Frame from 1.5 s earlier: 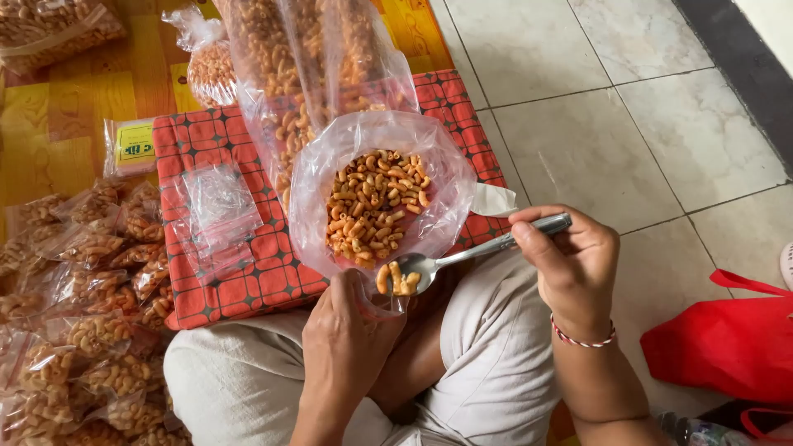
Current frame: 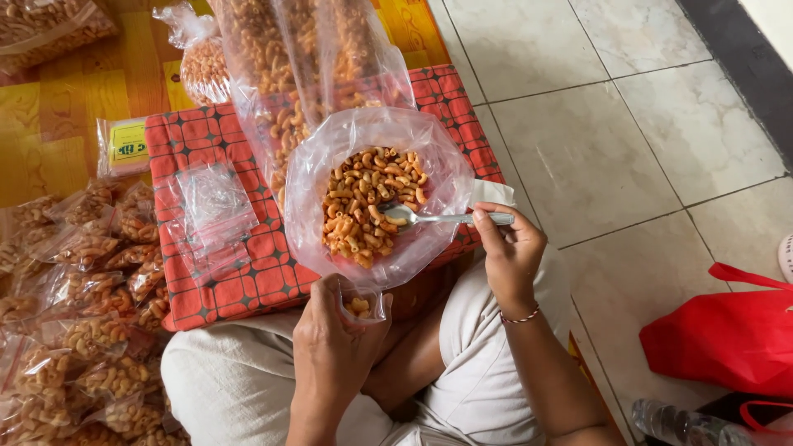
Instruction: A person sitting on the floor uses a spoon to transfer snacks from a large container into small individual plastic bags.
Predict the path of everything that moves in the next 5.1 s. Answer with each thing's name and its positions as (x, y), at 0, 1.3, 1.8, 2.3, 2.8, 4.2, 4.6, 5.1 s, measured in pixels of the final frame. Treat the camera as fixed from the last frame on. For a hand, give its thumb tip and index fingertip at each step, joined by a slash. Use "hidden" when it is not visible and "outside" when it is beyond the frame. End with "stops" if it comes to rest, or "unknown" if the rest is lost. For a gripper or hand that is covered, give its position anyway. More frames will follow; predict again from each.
metal spoon: (440, 218) (457, 313) (455, 215) (419, 229) stops
small clear zip bag of snacks: (361, 306) (398, 315) (373, 307) (384, 308) (403, 292) (419, 303) stops
left hand: (385, 304)/(345, 286) (422, 343)/(405, 293) (398, 333)/(379, 287) (370, 300)/(375, 271) (398, 297)/(392, 279) (414, 306)/(411, 292) (421, 307)/(409, 288) (422, 305)/(421, 291)
right hand: (479, 215)/(477, 207) (518, 328)/(523, 318) (499, 226)/(502, 215) (408, 296)/(400, 257) (424, 282)/(415, 269) (440, 298)/(431, 277) (434, 295)/(431, 287) (428, 301)/(430, 293)

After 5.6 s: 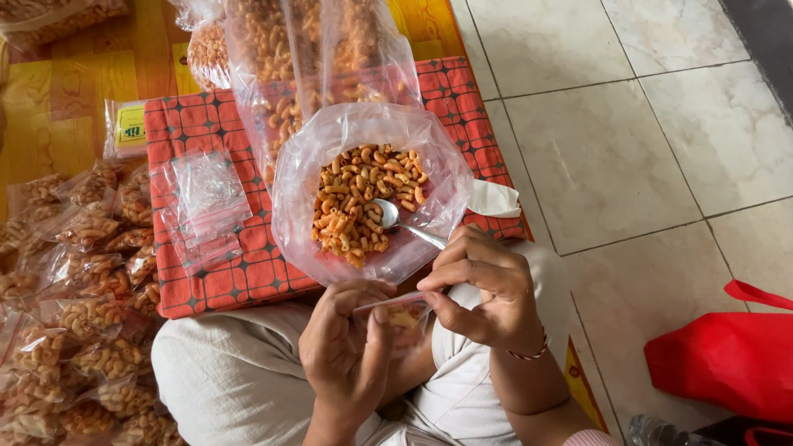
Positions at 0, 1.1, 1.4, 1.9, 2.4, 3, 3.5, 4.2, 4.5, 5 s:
small clear zip bag of snacks: (399, 322) (391, 333) (391, 339) (391, 347) (370, 367) hidden hidden hidden hidden hidden
small clear zip bag: hidden hidden hidden hidden hidden hidden (214, 215) (370, 296) (392, 273) (369, 303)
empty clear zip bag: hidden hidden hidden hidden hidden hidden (207, 208) (255, 279) (251, 229) (252, 231)
left hand: (384, 310)/(382, 300) (404, 314)/(409, 299) (405, 319)/(411, 306) (401, 330)/(414, 312) (381, 349)/(380, 339) (171, 238)/(160, 232) (216, 223)/(214, 218) (285, 297)/(273, 299) (280, 245)/(243, 218) (377, 316)/(370, 308)
right hand: (429, 302)/(423, 290) (409, 291)/(410, 287) (408, 294)/(412, 291) (411, 305)/(411, 303) (441, 301)/(441, 302) (431, 286)/(435, 284) (433, 288)/(435, 286) (409, 296)/(411, 271) (420, 272)/(424, 242) (373, 319)/(403, 320)

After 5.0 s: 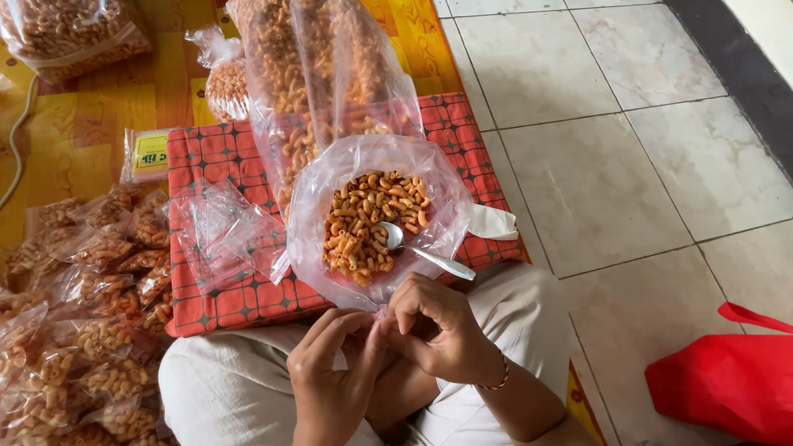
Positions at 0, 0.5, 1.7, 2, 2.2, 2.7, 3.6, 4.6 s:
metal spoon: (424, 254) (424, 254) (422, 252) (438, 252) (449, 246) (481, 246) (411, 331) (434, 239)
small clear zip bag: (375, 318) (381, 327) (338, 367) (344, 354) (352, 339) (386, 286) (393, 294) (344, 341)
left hand: (383, 331)/(376, 323) (419, 358)/(366, 298) (368, 367)/(337, 328) (373, 354)/(345, 313) (384, 341)/(350, 302) (396, 294)/(369, 267) (409, 303)/(384, 263) (373, 329)/(343, 306)
right hand: (379, 334)/(408, 334) (392, 335)/(392, 331) (436, 262)/(440, 248) (468, 260)/(469, 250) (478, 252)/(479, 244) (527, 234)/(525, 227) (449, 356)/(433, 346) (448, 248)/(449, 240)

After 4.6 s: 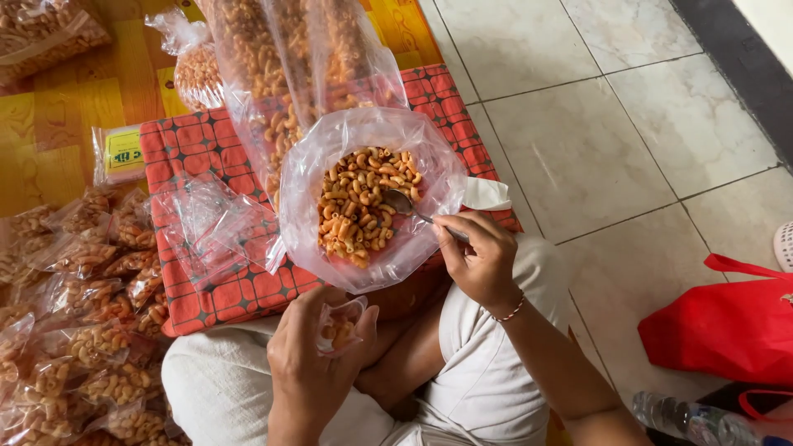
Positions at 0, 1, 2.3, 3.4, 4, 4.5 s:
metal spoon: (424, 217) (459, 231) (421, 332) (429, 225) (452, 263) (447, 243)
small clear zip bag: (341, 328) (360, 303) (406, 312) (351, 330) (372, 305) (347, 317)
left hand: (369, 313)/(337, 292) (383, 295)/(343, 274) (417, 321)/(410, 283) (378, 324)/(352, 299) (389, 305)/(354, 278) (369, 301)/(340, 289)
right hand: (438, 226)/(438, 218) (509, 225)/(505, 212) (450, 354)/(432, 349) (453, 224)/(454, 215) (491, 256)/(489, 243) (480, 256)/(483, 249)

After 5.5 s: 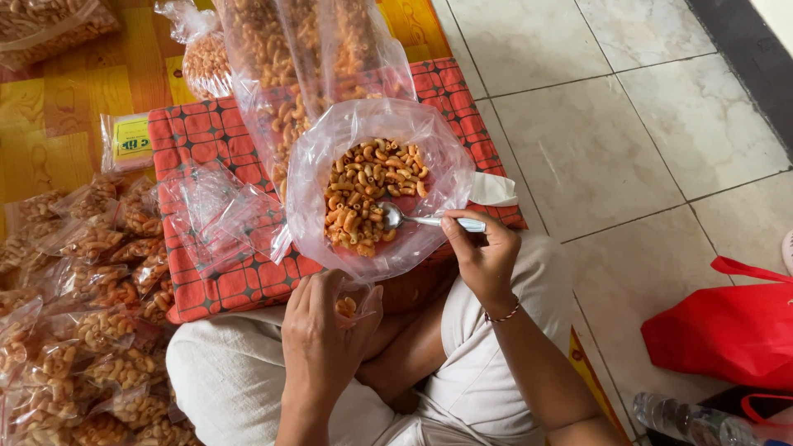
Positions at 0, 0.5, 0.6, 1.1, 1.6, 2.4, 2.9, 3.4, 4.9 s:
metal spoon: (428, 221) (462, 224) (467, 236) (438, 292) (424, 229) (464, 228) (404, 327) (424, 227) (438, 291)
small clear zip bag: (352, 305) (377, 284) (383, 282) (363, 297) (340, 307) (366, 298) (382, 304) (350, 303) (396, 295)
left hand: (375, 293)/(348, 279) (387, 284)/(354, 261) (394, 281)/(363, 259) (381, 292)/(355, 265) (359, 300)/(338, 276) (381, 292)/(353, 271) (397, 295)/(370, 278) (372, 297)/(344, 276) (404, 300)/(379, 256)
right hand: (446, 223)/(449, 212) (512, 217)/(509, 205) (517, 227)/(514, 214) (513, 339)/(508, 329) (442, 236)/(445, 227) (507, 222)/(503, 210) (438, 357)/(420, 349) (445, 231)/(447, 221) (462, 292)/(458, 286)

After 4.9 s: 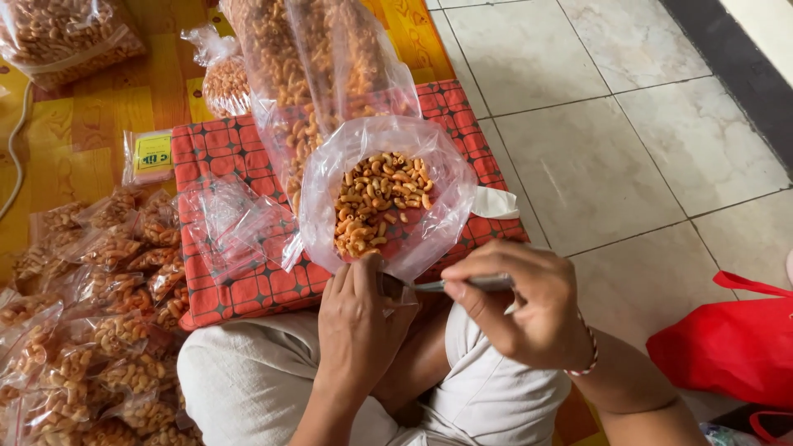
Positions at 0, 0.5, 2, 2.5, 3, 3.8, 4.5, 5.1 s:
metal spoon: (434, 286) (439, 230) (494, 232) (421, 207) (461, 194) (426, 205) (464, 205) (460, 211)
small clear zip bag: (395, 295) (331, 322) (392, 257) (388, 226) (369, 228) (333, 293) (369, 286) (345, 295)
left hand: (404, 299)/(380, 257) (354, 316)/(332, 299) (406, 270)/(376, 230) (400, 236)/(377, 198) (398, 227)/(368, 199) (365, 284)/(323, 262) (393, 282)/(357, 257) (375, 290)/(333, 268)
right hand: (456, 288)/(452, 282) (451, 243)/(456, 235) (553, 227)/(555, 219) (442, 226)/(438, 221) (492, 195)/(496, 186) (441, 205)/(444, 198) (515, 185)/(514, 176) (484, 221)/(490, 213)

